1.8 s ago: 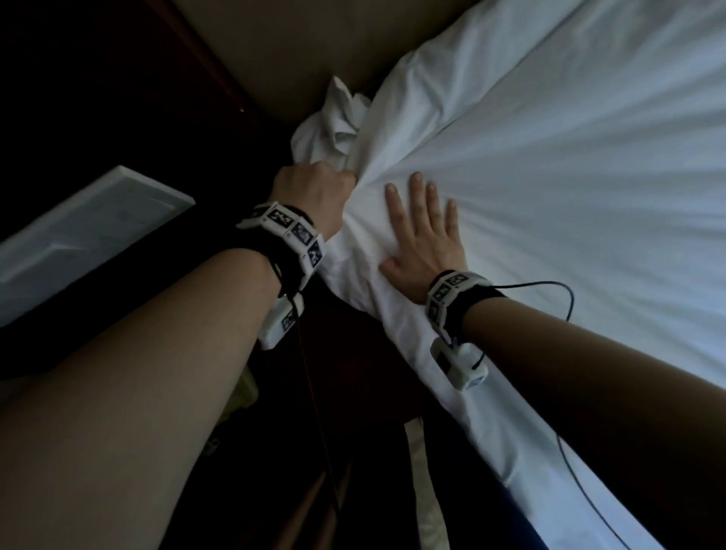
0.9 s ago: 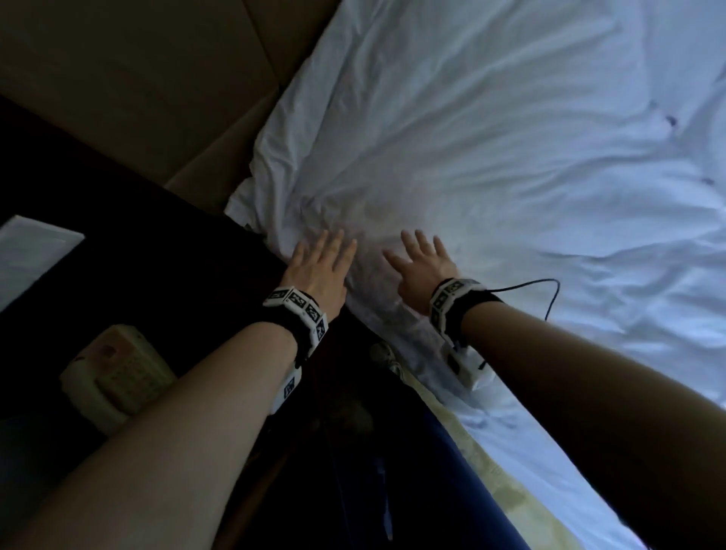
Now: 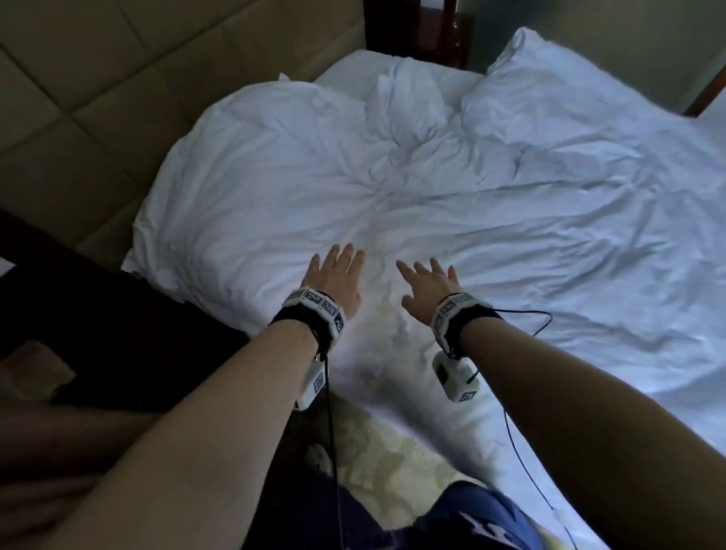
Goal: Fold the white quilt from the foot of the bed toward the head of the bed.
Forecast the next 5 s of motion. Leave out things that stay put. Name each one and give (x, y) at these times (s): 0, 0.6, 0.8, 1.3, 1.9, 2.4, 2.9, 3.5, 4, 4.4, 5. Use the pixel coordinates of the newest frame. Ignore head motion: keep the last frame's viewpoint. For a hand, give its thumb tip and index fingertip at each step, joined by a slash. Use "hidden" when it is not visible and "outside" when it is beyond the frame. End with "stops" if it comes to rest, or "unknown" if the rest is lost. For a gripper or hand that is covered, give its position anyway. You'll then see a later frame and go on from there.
white quilt: (476, 215) (476, 215) (476, 215) (476, 215) (684, 466) (704, 428) (680, 337) (674, 316) outside outside (691, 257)
left hand: (357, 287)/(360, 248) (617, 424)/(594, 370) outside/(702, 454) outside outside outside outside outside outside outside outside/(711, 230)
right hand: (405, 295)/(399, 259) (719, 389)/(684, 344) outside outside outside outside outside outside/(718, 300) outside outside outside/(704, 212)

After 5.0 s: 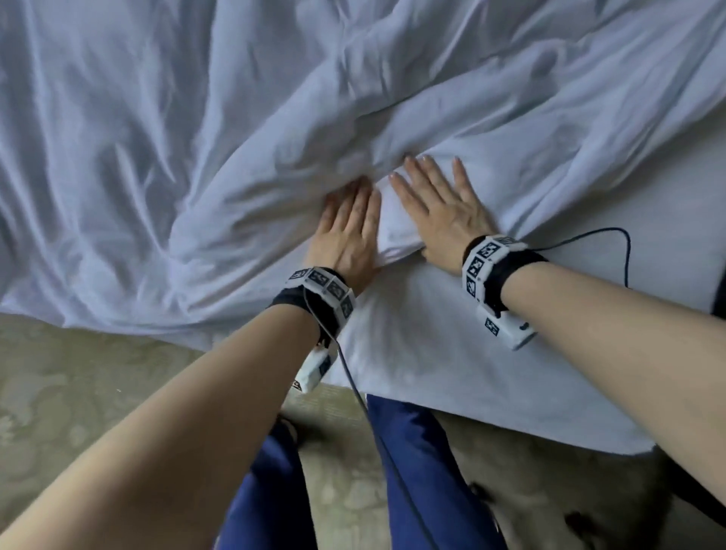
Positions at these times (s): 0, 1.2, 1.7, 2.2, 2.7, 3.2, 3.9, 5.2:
white quilt: (261, 113) (383, 172) (487, 104) (530, 121) (602, 208) (597, 240) (618, 274) outside
left hand: (386, 248)/(369, 199) (364, 383)/(392, 335) (616, 245)/(589, 176) (620, 220)/(618, 205) (577, 379)/(586, 348) (635, 395)/(649, 325) (638, 406)/(669, 357) (640, 548)/(649, 499)
right hand: (428, 243)/(402, 175) (447, 384)/(425, 337) (659, 210)/(634, 141) (699, 157)/(658, 150) (676, 365)/(643, 348) (707, 365)/(707, 280) (690, 407)/(691, 353) outside

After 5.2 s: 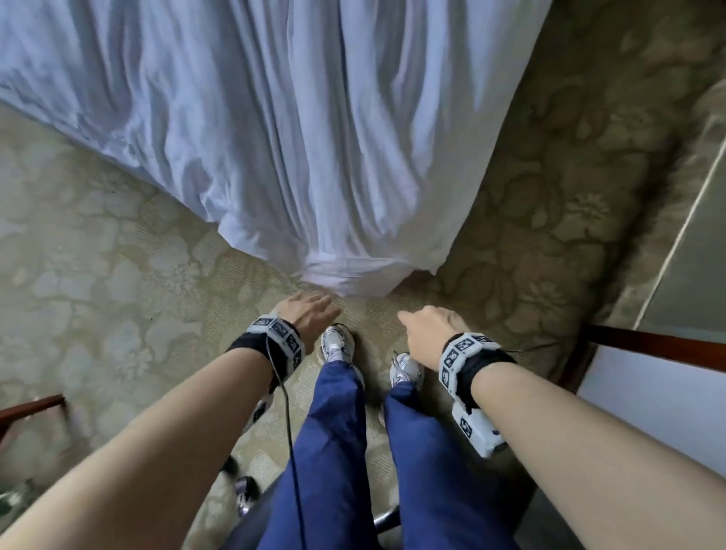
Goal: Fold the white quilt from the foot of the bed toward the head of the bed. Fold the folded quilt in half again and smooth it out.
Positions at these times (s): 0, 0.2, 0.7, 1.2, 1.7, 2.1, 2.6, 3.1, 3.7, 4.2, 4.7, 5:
white quilt: (295, 102) (295, 102) (295, 102) (295, 102) (295, 102) (295, 102) (295, 102) outside outside outside outside outside
left hand: (311, 325)/(342, 301) (353, 256)/(368, 233) outside outside outside outside outside outside outside outside outside outside
right hand: (420, 334)/(410, 324) (479, 253)/(469, 240) outside unknown

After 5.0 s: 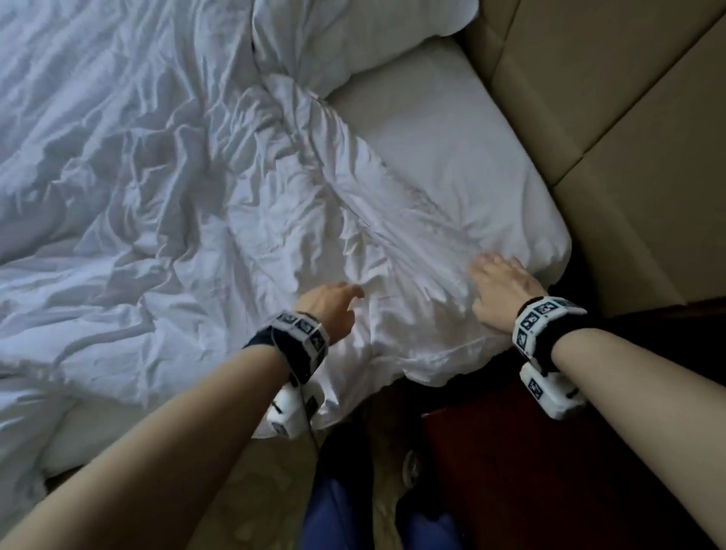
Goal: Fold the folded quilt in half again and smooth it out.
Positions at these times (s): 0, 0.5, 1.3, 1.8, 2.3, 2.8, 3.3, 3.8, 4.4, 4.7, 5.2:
white quilt: (170, 193) (199, 125) (272, 120) (366, 107) (323, 53) (344, 50) (350, 22) (361, 37) (377, 96) (333, 131) (262, 252)
left hand: (350, 309)/(364, 293) (339, 187)/(356, 140) (362, 162)/(378, 153) (513, 180)/(541, 155) (426, 136)/(463, 86) (432, 138)/(455, 106) (458, 78)/(473, 78) (499, 109)/(521, 89) (488, 185)/(513, 147) (458, 236)/(459, 199) (269, 408)/(263, 355)
right hand: (476, 296)/(469, 260) (367, 208)/(374, 166) (421, 197)/(407, 190) (576, 230)/(556, 216) (474, 180)/(479, 134) (467, 170)/(456, 134) (512, 115)/(492, 120) (548, 151)/(537, 128) (535, 224)/(540, 192) (499, 257)/(496, 217) (358, 393)/(328, 340)

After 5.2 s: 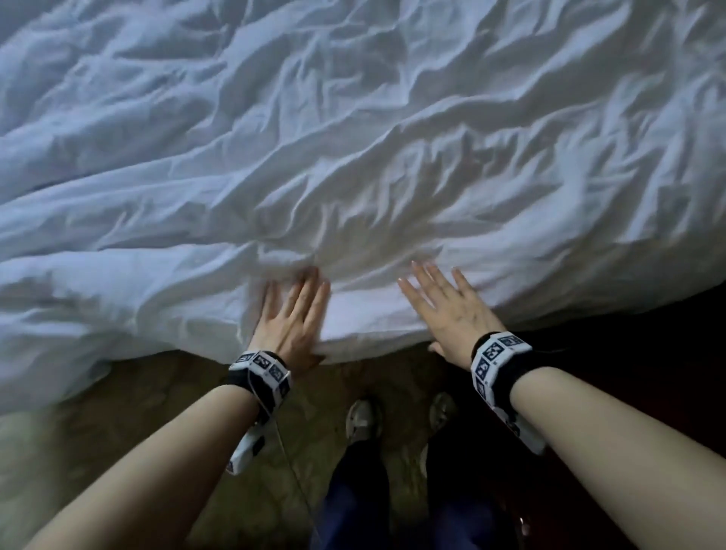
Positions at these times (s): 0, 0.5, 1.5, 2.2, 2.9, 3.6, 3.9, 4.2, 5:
white quilt: (340, 147) (233, 206) (71, 239) (47, 318) (22, 302) outside (168, 55) stops
left hand: (322, 343)/(323, 282) (313, 354)/(326, 341) (92, 334)/(92, 296) (62, 467)/(97, 445) (32, 464)/(27, 406) outside outside outside outside
right hand: (431, 346)/(407, 277) (425, 348)/(397, 310) (198, 361)/(173, 289) (185, 443)/(183, 429) (188, 429)/(180, 382) (93, 381)/(101, 327) outside/(4, 361) outside outside

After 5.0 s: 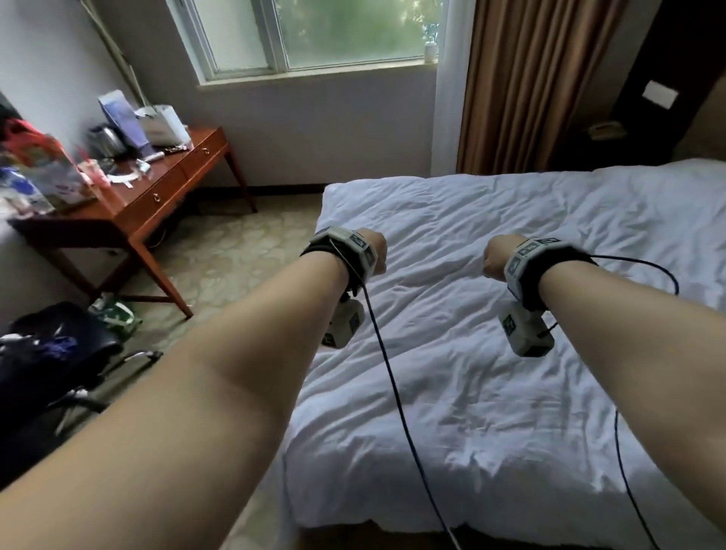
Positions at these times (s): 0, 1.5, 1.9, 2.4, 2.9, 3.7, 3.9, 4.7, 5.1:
white quilt: (476, 306) (476, 306) (476, 306) (476, 306) (377, 221) (345, 184) (348, 195) (353, 193) (352, 183)
left hand: (376, 267)/(371, 267) (255, 160)/(256, 162) (293, 156)/(301, 156) (324, 202)/(345, 200) (326, 219)/(350, 218) (334, 175)/(337, 178) (316, 189)/(326, 191) (331, 194)/(346, 194) (324, 189)/(336, 188)
right hand: (484, 268)/(499, 272) (297, 174)/(294, 175) (317, 178)/(317, 182) (320, 231)/(332, 234) (332, 239)/(346, 235) (315, 198)/(315, 198) (305, 210)/(307, 215) (329, 194)/(341, 191) (323, 186)/(329, 187)

